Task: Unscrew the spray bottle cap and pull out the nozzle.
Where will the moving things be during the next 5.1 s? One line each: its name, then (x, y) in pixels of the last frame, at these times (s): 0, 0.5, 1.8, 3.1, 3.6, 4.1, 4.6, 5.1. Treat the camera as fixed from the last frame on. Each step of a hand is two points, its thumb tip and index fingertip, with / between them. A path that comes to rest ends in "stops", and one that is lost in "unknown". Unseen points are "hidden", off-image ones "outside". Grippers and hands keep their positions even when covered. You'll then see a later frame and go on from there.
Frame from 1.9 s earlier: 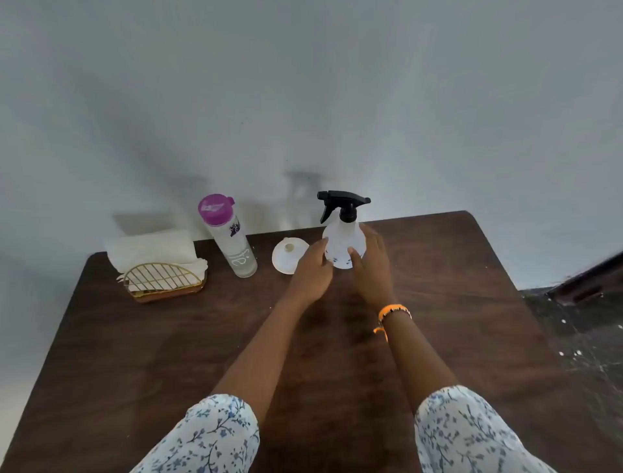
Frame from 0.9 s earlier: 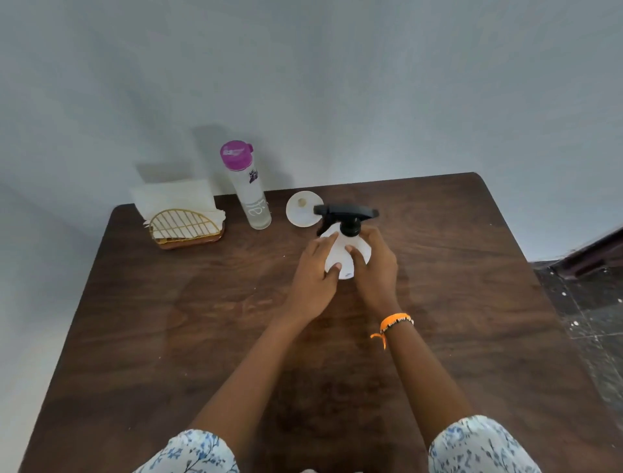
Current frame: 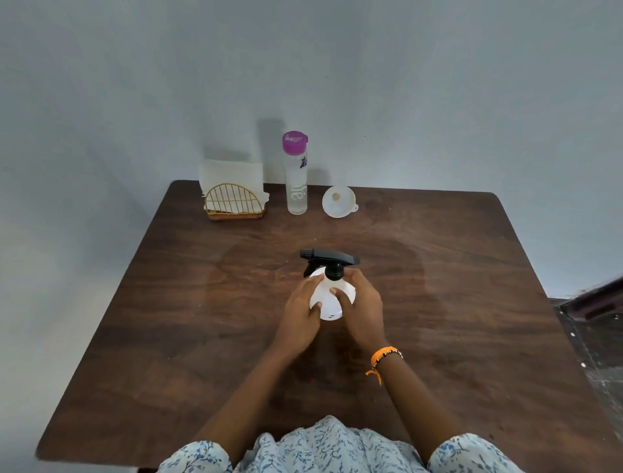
black spray nozzle with tube: (331, 260) (330, 260) (340, 266) (343, 258) (354, 248) (394, 185) (450, 162) (378, 245)
left hand: (320, 299)/(320, 273) (342, 295)/(325, 266) (335, 297)/(321, 267) (338, 298)/(322, 267) (336, 299)/(321, 268) (336, 298)/(323, 265) (335, 291)/(322, 265) (335, 292)/(324, 266)
right hand: (335, 288)/(336, 273) (318, 274)/(338, 256) (336, 289)/(337, 262) (324, 277)/(335, 258) (329, 266)/(339, 250) (366, 208)/(371, 192) (418, 184)/(419, 173) (370, 264)/(373, 259)

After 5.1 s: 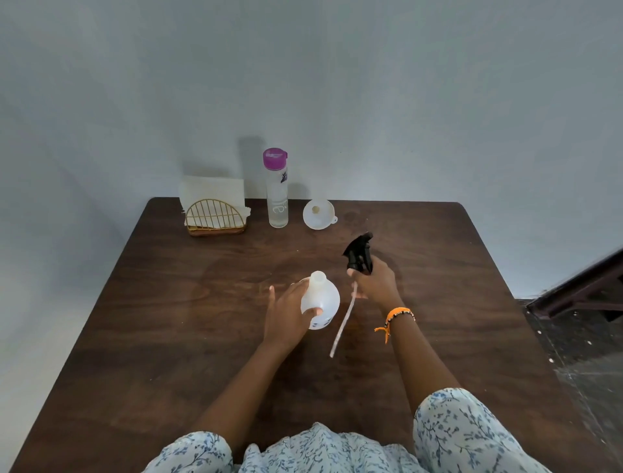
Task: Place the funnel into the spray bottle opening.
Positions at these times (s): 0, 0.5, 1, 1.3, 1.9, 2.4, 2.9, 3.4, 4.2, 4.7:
black spray nozzle with tube: (358, 254) (343, 280) (347, 283) (345, 281) (354, 291) stops
white funnel: (318, 214) (318, 214) (318, 214) (318, 214) (316, 205) (316, 205) (339, 218) (336, 250) (322, 266) (328, 268)
left hand: (319, 300)/(308, 276) (317, 304)/(306, 276) (319, 303)/(307, 276) (319, 306)/(306, 277) (300, 236)/(300, 219) (303, 228)/(304, 216) (303, 253)/(312, 244) (320, 282)/(321, 266) (319, 281)/(318, 270) (289, 238)/(289, 226)
right hand: (352, 272)/(354, 267) (341, 293)/(354, 289) (345, 296)/(359, 294) (347, 283)/(355, 284) (328, 214)/(324, 213) (331, 212)/(325, 202) (351, 225)/(349, 204) (351, 247)/(341, 228) (338, 240)/(330, 236) (325, 216)/(319, 215)

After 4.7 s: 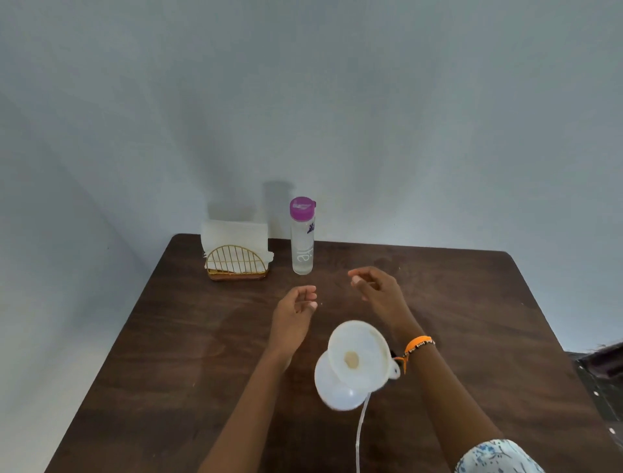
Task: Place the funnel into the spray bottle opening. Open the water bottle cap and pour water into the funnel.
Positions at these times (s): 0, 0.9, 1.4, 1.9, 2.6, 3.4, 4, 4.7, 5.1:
clear water bottle: (303, 245) (305, 221) (321, 201) (341, 210) (360, 202) (353, 195) (352, 197) (353, 203) (348, 198)
purple bottle cap: (303, 208) (311, 170) (344, 101) (360, 72) (427, 35) (402, 34) (400, 39) (428, 52) (407, 5)
left hand: (313, 300)/(315, 285) (317, 254)/(289, 233) (339, 247)/(310, 220) (375, 287)/(355, 258) (387, 273)/(355, 236) (385, 265)/(346, 224) (379, 265)/(340, 227) (377, 269)/(341, 234) (388, 264)/(334, 228)
right hand: (355, 278)/(348, 276) (296, 204)/(310, 192) (294, 98)/(350, 76) (305, 108)/(313, 79) (443, 29)/outside (361, 67)/outside (414, 31)/outside (415, 45)/outside (402, 28)/(381, 4)

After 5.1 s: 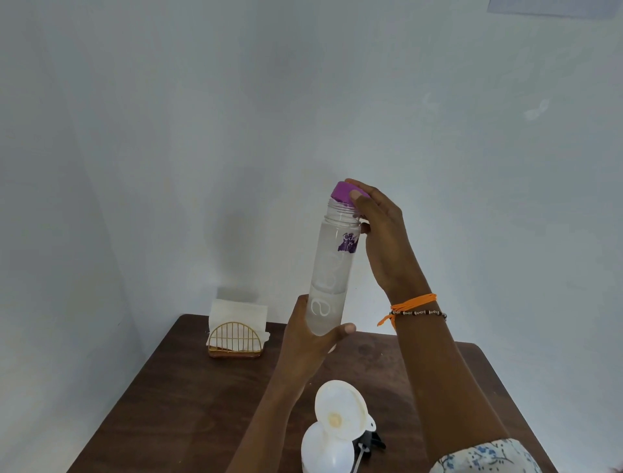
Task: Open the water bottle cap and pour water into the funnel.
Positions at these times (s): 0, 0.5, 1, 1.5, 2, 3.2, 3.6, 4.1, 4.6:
clear water bottle: (332, 276) (323, 274) (323, 302) (300, 321) (306, 323) (397, 392) (387, 413) (403, 432) (407, 428)
purple bottle cap: (349, 193) (377, 277) (382, 437) (378, 471) stops
left hand: (357, 319)/(322, 295) (343, 311)/(314, 292) (337, 343)/(318, 322) (318, 363)/(295, 337) (326, 366)/(301, 336) (361, 437)/(330, 367) (355, 434)/(324, 374) stops
right hand: (353, 194)/(345, 183) (381, 272)/(378, 260) (374, 440)/(385, 443) outside/(384, 460) (362, 333)/(366, 323) (373, 393)/(395, 355) (375, 436)/(381, 385) (383, 441)/(385, 390) (383, 440)/(385, 388)

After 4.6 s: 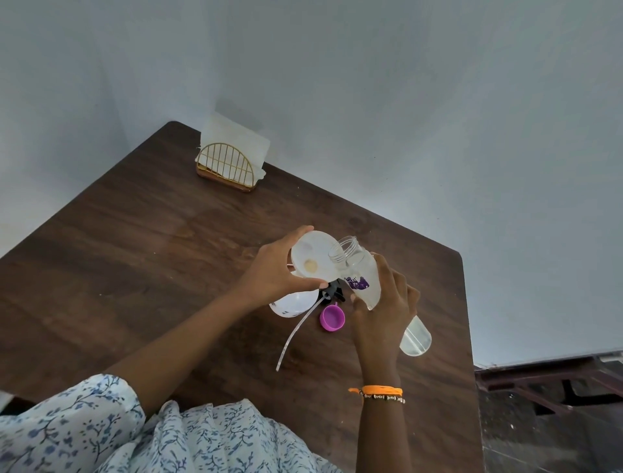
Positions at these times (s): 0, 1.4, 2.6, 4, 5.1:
clear water bottle: (380, 295) (385, 289) (390, 283) stops
right hand: (351, 296)/(374, 256) (349, 291)/(367, 249) stops

